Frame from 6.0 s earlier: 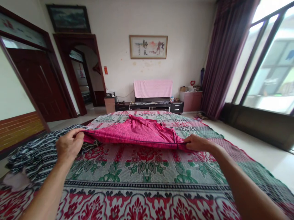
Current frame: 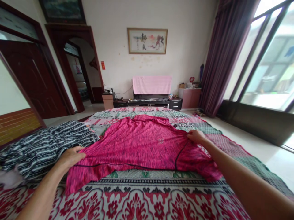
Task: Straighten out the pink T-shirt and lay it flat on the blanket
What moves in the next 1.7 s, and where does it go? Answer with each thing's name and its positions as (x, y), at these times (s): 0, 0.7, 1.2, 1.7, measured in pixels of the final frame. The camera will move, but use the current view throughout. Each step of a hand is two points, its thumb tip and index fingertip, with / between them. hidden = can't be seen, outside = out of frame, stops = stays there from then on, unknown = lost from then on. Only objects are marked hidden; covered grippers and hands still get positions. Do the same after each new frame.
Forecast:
right hand: (188, 136)/(188, 138) (195, 138)/(194, 137) stops

